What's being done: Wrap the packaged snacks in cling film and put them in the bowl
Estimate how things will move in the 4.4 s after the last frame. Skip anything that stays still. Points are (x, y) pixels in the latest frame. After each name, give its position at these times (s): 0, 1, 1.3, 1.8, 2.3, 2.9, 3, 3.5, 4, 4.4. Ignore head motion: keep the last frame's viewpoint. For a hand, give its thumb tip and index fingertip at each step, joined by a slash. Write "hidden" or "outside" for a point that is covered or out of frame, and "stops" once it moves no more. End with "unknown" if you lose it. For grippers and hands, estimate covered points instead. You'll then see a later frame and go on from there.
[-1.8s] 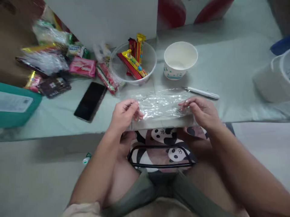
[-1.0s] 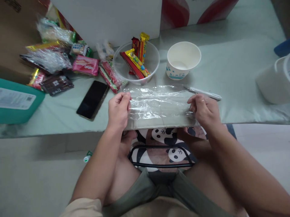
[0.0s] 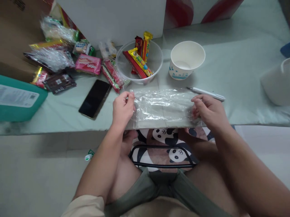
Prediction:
clear cling film sheet: (163, 106) (166, 110) (167, 111) (170, 111) (177, 112) (177, 114) (177, 114) (169, 112) (171, 120) (180, 111)
left hand: (133, 93)/(134, 101) (138, 93)/(136, 102) (141, 94)/(139, 102) (143, 91)/(144, 100) (149, 91)/(148, 99) (153, 91)/(149, 96) (153, 92)/(149, 96) (155, 97)/(154, 88) (174, 106)/(164, 91) (176, 110)/(171, 110)
right hand: (192, 99)/(193, 103) (195, 117)/(196, 117) (192, 110)/(194, 99) (198, 109)/(202, 99) (207, 113)/(207, 112) (206, 121)/(208, 118) (205, 121)/(210, 118) (185, 114)/(181, 106) (179, 123)/(179, 126) (187, 97)/(185, 100)

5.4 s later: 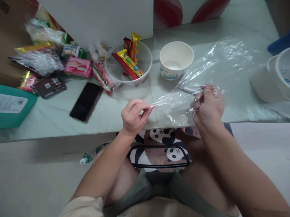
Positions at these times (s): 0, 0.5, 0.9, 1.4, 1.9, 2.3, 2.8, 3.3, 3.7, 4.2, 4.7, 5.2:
clear cling film sheet: (202, 81) (200, 83) (200, 85) (199, 87) (195, 89) (176, 112) (166, 109) (167, 130) (169, 127) (167, 123) (163, 106) (165, 102)
left hand: (151, 105)/(148, 111) (158, 120)/(155, 102) (161, 114)/(163, 114) (166, 117)/(172, 115) (156, 114)/(160, 111) (159, 110)/(169, 110) (159, 109)/(160, 102) (157, 103)/(155, 107) (151, 104)/(153, 105) (147, 102)/(152, 102) (157, 103)/(153, 99) (154, 103)/(154, 99)
right hand: (204, 82)/(203, 89) (201, 84)/(202, 89) (205, 84)/(205, 89) (205, 85)/(204, 88) (199, 83)/(201, 89) (179, 101)/(177, 108) (171, 111)/(168, 100) (173, 114)/(175, 100) (179, 101)/(178, 100) (181, 99)/(180, 101) (171, 103)/(176, 101) (174, 102)/(176, 98)

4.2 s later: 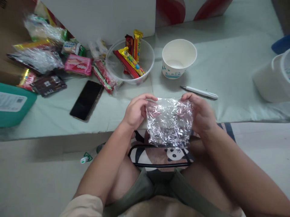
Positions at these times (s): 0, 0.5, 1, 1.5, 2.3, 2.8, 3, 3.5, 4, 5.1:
clear cling film sheet: (169, 122) (165, 105) (168, 101) (165, 110) (167, 121) (164, 110) (167, 110) (172, 86) (177, 60) (177, 60)
clear cling film sheet: (106, 77) (106, 77) (106, 77) (106, 77) (106, 77) (106, 77) (106, 77) (106, 77) (106, 77) (122, 96)
bunch of red and green snack bars: (104, 77) (104, 77) (104, 77) (104, 77) (104, 77) (104, 77) (104, 77) (104, 77) (104, 77) (123, 103)
left hand: (149, 101)/(154, 101) (160, 102)/(156, 98) (157, 102)/(157, 98) (155, 105)/(153, 104) (164, 115)/(169, 108) (166, 112)/(166, 104) (167, 111)/(164, 102) (147, 99)/(146, 102) (123, 95)/(122, 102) (98, 93)/(97, 99)
right hand: (184, 98)/(183, 100) (174, 102)/(178, 100) (177, 101)/(179, 97) (179, 103)/(177, 110) (163, 118)/(165, 118) (166, 111)/(168, 106) (166, 112)/(170, 110) (171, 53)/(178, 55) (127, 51)/(139, 51) (117, 114)/(116, 115)

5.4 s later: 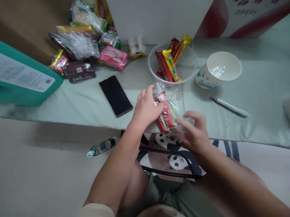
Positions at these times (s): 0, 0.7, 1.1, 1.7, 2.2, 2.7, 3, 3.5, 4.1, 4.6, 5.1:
clear cling film sheet: (168, 110) (169, 113) (172, 115) (174, 114) (173, 117) (175, 116) (177, 114) (181, 118) (181, 117) stops
bunch of red and green snack bars: (165, 113) (168, 115) (169, 116) (172, 114) (171, 116) (173, 115) (175, 114) (179, 117) stops
white utility knife: (230, 107) (230, 107) (230, 107) (230, 107) (230, 107) (229, 105) (231, 107) (214, 127) (216, 122) (211, 133) (227, 148)
left hand: (158, 102)/(156, 88) (168, 107)/(164, 85) (172, 103)/(177, 102) (184, 127)/(184, 103) (181, 118)/(184, 100) (181, 116)/(183, 108) (184, 114)/(185, 106) (190, 118)/(188, 109) (188, 117)/(186, 103) stops
right hand: (178, 128)/(174, 120) (187, 126)/(187, 127) (181, 121)/(179, 121) (186, 117)/(184, 117) (183, 113)/(187, 99) (220, 108)/(223, 100) (227, 108)/(225, 107) (219, 120)/(212, 114) (205, 113)/(205, 111) (201, 126)/(204, 123) (210, 138)/(214, 139)

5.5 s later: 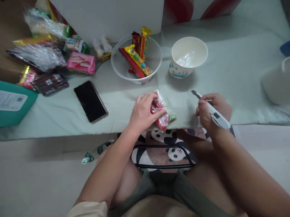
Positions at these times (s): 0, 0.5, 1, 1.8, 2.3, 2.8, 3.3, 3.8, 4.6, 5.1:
clear cling film sheet: (163, 112) (170, 113) (164, 107) (163, 105) (161, 107) (156, 115) (141, 111) (151, 115) (158, 117) (153, 114)
bunch of red and green snack bars: (161, 112) (164, 113) (163, 110) (163, 106) (163, 108) (160, 106) (163, 100) (177, 108) (208, 81) (121, 54)
white utility knife: (212, 112) (213, 87) stops
left hand: (163, 111)/(158, 101) (155, 105)/(156, 101) (152, 100)/(150, 101) (148, 100)/(140, 92) (152, 104)/(139, 117) (142, 106)/(141, 110) (131, 100)/(134, 112) (137, 92)/(137, 112) (138, 101)/(139, 104) (140, 102)/(135, 111)
right hand: (198, 102)/(200, 103) (211, 93)/(214, 83) (177, 115)/(178, 106) (163, 137)/(165, 138) (161, 133)/(165, 130) (160, 115)/(162, 100) (158, 115)/(162, 91) (171, 106)/(168, 99) (203, 79)/(199, 79) (119, 44)/(125, 32)

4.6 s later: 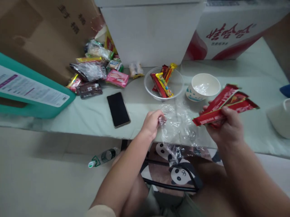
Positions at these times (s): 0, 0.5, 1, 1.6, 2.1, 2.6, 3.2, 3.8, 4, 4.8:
clear cling film sheet: (179, 130) (177, 126) (180, 137) (183, 152) (183, 137) (186, 125) (197, 110) (196, 128) (190, 126) (187, 124)
bunch of red and green snack bars: (225, 107) (154, 77) (155, 79) stops
left hand: (163, 113)/(163, 116) (164, 115)/(161, 122) unknown
right hand: (221, 105)/(216, 104) (155, 71)/(159, 63) (196, 117)/(199, 109) (187, 121)/(182, 120) (211, 106)/(202, 116) (217, 106)/(213, 111) unknown

